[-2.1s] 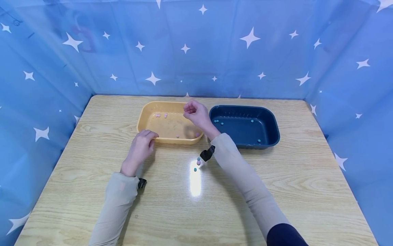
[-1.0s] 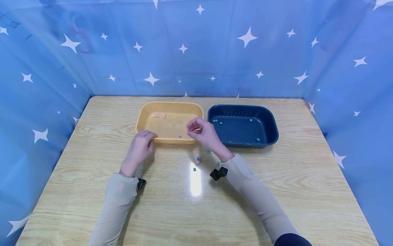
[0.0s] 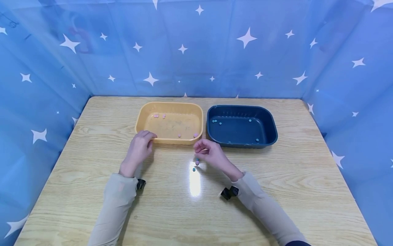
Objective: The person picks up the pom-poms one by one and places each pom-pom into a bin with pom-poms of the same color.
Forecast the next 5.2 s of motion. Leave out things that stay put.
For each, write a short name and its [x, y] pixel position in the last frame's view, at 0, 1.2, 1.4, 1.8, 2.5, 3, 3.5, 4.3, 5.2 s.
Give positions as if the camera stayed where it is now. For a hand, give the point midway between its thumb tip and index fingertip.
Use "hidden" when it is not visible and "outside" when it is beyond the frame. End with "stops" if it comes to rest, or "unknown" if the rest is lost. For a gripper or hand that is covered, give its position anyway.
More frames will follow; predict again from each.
pink pom-pom: [197, 163] [197, 163] [197, 164] [197, 164] [197, 154] [195, 145] [192, 135] [187, 125] [180, 114]
right hand: [199, 152] [199, 163] [198, 164] [198, 165] [200, 152] [198, 143] [196, 134] [192, 122] [185, 111]

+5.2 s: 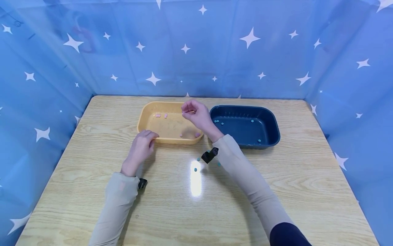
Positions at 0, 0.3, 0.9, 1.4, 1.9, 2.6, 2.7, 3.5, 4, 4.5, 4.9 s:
right hand: [187, 111] [185, 108] [182, 105] [181, 105] [183, 106] [195, 114] [197, 116] [215, 126] [229, 128] [237, 133] [245, 138]

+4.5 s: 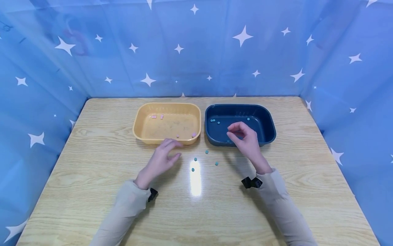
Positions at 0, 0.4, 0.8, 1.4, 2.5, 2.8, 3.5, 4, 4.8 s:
teal pom-pom: [193, 169] [193, 169] hidden hidden [193, 170] [193, 169] [194, 162] [193, 155] [201, 143]
left hand: [186, 151] [196, 157] [202, 164] [201, 166] [200, 168] [200, 168] [200, 162] [199, 153] [208, 141]
right hand: [233, 131] [241, 137] [249, 142] [253, 145] stops

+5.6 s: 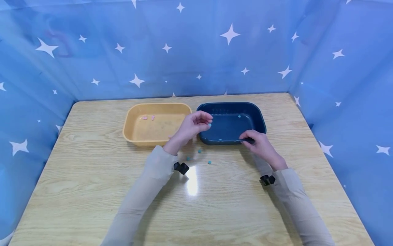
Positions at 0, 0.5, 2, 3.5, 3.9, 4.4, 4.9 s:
teal pom-pom: [209, 125] [219, 113] [230, 135] hidden hidden hidden hidden
left hand: [216, 122] [225, 109] [233, 103] [205, 123] [204, 138] [201, 151] [199, 157]

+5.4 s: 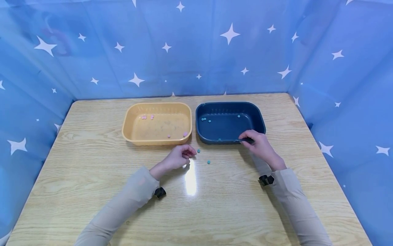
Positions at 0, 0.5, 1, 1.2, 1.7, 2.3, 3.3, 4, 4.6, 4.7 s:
teal pom-pom: [187, 159] [187, 159] [187, 159] [187, 159] [187, 157] [193, 154] [204, 140] [218, 128] [228, 118] [229, 117]
left hand: [196, 159] [194, 159] [195, 160] [194, 159] [194, 157] [199, 153] [211, 139] [225, 125] [235, 116] [236, 115]

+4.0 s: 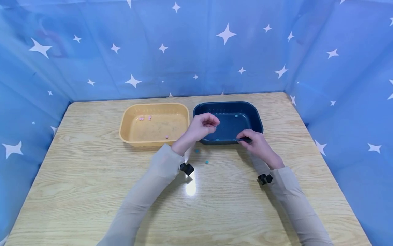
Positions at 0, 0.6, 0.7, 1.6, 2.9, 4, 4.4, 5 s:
teal pom-pom: [215, 128] [225, 118] [226, 117] [231, 114] [227, 132] hidden hidden hidden
left hand: [222, 125] [232, 116] [233, 115] [237, 111] [236, 108] [225, 112] [222, 116] [215, 130]

